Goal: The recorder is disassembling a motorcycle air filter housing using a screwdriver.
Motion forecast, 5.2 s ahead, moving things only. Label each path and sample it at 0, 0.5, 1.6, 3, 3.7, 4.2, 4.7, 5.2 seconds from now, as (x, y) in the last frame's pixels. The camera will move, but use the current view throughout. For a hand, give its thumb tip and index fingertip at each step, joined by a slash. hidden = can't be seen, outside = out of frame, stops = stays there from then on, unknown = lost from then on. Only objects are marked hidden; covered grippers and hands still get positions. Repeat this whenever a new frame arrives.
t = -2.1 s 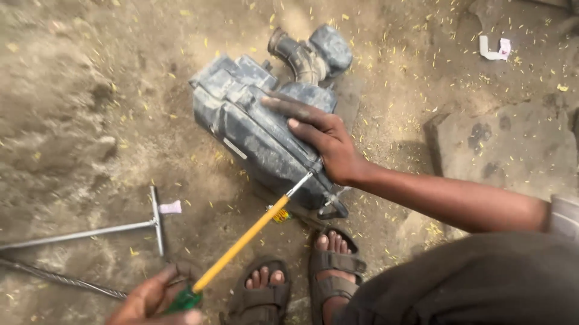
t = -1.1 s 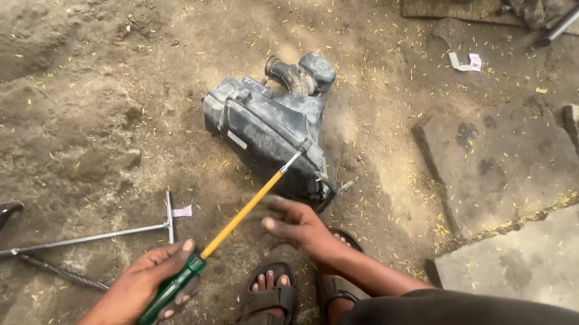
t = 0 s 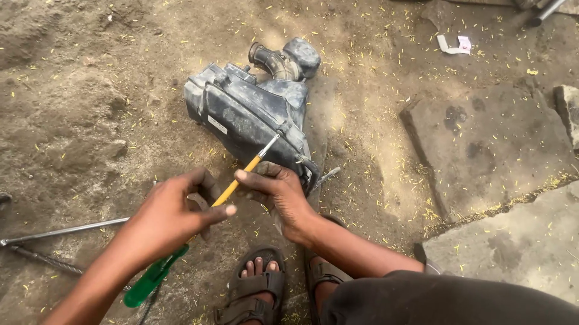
green-handled screwdriver with yellow shaft: (210, 212) (213, 197) (207, 256) (215, 271) stops
dusty black air filter housing: (255, 116) (255, 116) (248, 128) (230, 131) stops
left hand: (233, 210)/(217, 208) (232, 202)/(222, 198) (210, 226)/(220, 225) (223, 251)/(240, 240) (222, 246)/(240, 237) stops
right hand: (245, 177)/(243, 174) (245, 169)/(241, 162) (278, 141)/(273, 128) (277, 146)/(269, 135) (279, 146)/(266, 132) (277, 149)/(264, 133) (274, 150)/(263, 129) (280, 145)/(270, 128)

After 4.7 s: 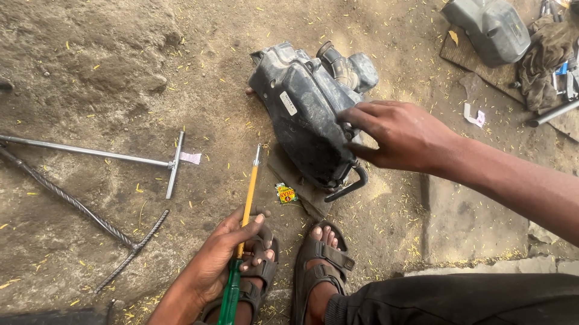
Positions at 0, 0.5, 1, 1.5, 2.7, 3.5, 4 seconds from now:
green-handled screwdriver with yellow shaft: (243, 235) (243, 235) (243, 235) (243, 235) (238, 239) (250, 252) (277, 185)
dusty black air filter housing: (308, 113) (308, 113) (308, 113) (308, 113) (308, 113) (308, 113) (324, 102)
left hand: (261, 217)/(269, 214) (261, 217)/(268, 215) (261, 217)/(267, 215) (261, 217)/(268, 214) (258, 218)/(263, 217) (264, 274)/(256, 233) (281, 222)/(273, 185)
right hand: (346, 145)/(341, 123) (350, 143)/(345, 124) (349, 143)/(341, 122) (348, 143)/(341, 124) (313, 226)/(302, 219) (318, 203)/(333, 187) (344, 144)/(378, 104)

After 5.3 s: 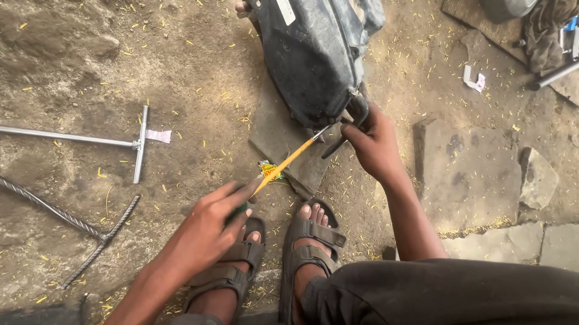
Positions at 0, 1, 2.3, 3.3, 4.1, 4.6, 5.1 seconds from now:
green-handled screwdriver with yellow shaft: (271, 176) (266, 158) (259, 162) (250, 156) (248, 163) (249, 154) (251, 159)
dusty black air filter housing: (312, 47) (313, 55) (309, 60) (309, 57) (304, 56) (309, 48) (305, 58)
left hand: (243, 216)/(248, 185) (215, 193)/(243, 172) (224, 189)/(241, 168) (221, 180)/(226, 161) (220, 185)/(226, 170) (226, 174)/(217, 166) (226, 182)/(224, 164)
right hand: (344, 128)/(344, 101) (345, 127)/(344, 100) (343, 127)/(342, 102) (311, 67)/(330, 16) (310, 68)/(322, 21) (314, 66)/(331, 3) (318, 65)/(334, 23)

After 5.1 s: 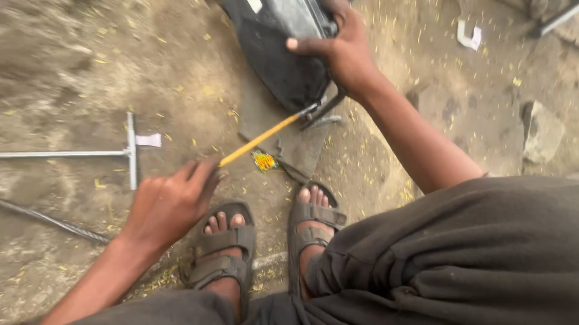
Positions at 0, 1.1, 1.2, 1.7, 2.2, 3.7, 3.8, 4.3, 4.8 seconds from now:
dusty black air filter housing: (282, 41) (278, 43) (280, 41) (298, 25) stops
left hand: (218, 178)/(214, 160) (205, 172)/(203, 187) (199, 164)/(202, 185) (207, 165)/(207, 190) (248, 168)/(225, 150) (258, 153)/(248, 131) (260, 151)/(247, 134) (257, 144)/(248, 127) (244, 157)/(244, 153)
right hand: (294, 47)/outside (290, 55)/(298, 6) (295, 50)/(301, 2) (278, 155)/(273, 143) (279, 122)/(275, 125) (279, 126)/(273, 121) (279, 121)/(273, 120) (284, 119)/(278, 122) (323, 122)/(317, 123)

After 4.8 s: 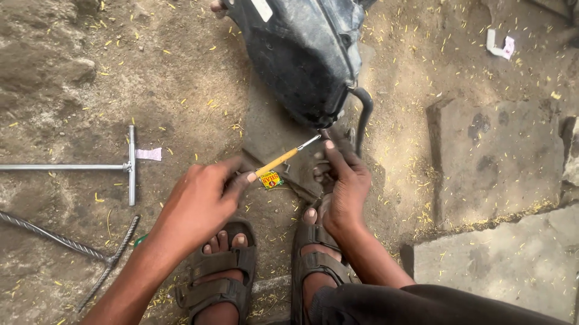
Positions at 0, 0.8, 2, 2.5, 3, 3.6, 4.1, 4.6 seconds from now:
green-handled screwdriver with yellow shaft: (249, 179) (250, 206) (217, 235) (222, 220) (221, 239) (226, 230) (233, 219) (191, 214)
dusty black air filter housing: (299, 49) (299, 49) (278, 31) (314, 61) (431, 110) (509, 13) (401, 25) (291, 67)
left hand: (242, 181)/(243, 176) (253, 206)/(253, 201) (221, 232)/(225, 191) (227, 240)/(230, 195) (226, 249)/(243, 203) (242, 241)/(245, 201) (244, 232)/(244, 194) (204, 224)/(211, 188)
right hand: (331, 144)/(326, 145) (347, 113)/(349, 115) (304, 78)/outside (324, 86)/outside (452, 142)/(473, 76) (507, 102)/(560, 25) (409, 82)/(390, 51) (284, 113)/(261, 108)

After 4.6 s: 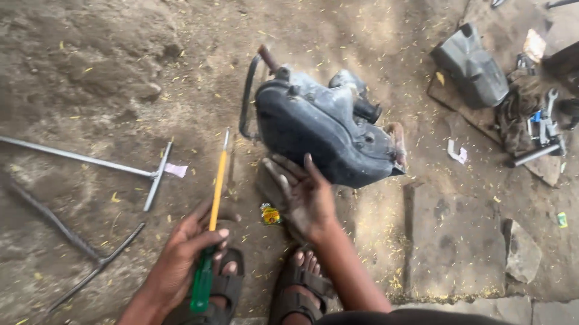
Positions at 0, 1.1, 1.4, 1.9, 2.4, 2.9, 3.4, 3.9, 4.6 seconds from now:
green-handled screwdriver with yellow shaft: (213, 224) (255, 160) (271, 150) (268, 146) (261, 152) (257, 136) (248, 138) (230, 147) (241, 155)
left hand: (226, 233)/(231, 206) (242, 199)/(243, 161) (253, 192)/(254, 156) (245, 191)/(253, 148) (243, 192)/(241, 159) (223, 177)/(233, 133) (227, 174)/(222, 142) (204, 165)/(200, 163) (215, 160)/(227, 190)
right hand: (309, 158)/(290, 152) (300, 121)/(319, 75) (303, 119)/(321, 75) (302, 120)/(321, 73) (299, 122)/(321, 75) (300, 122)/(325, 74) (299, 124)/(322, 70) (299, 126)/(321, 69) (300, 125)/(327, 68)

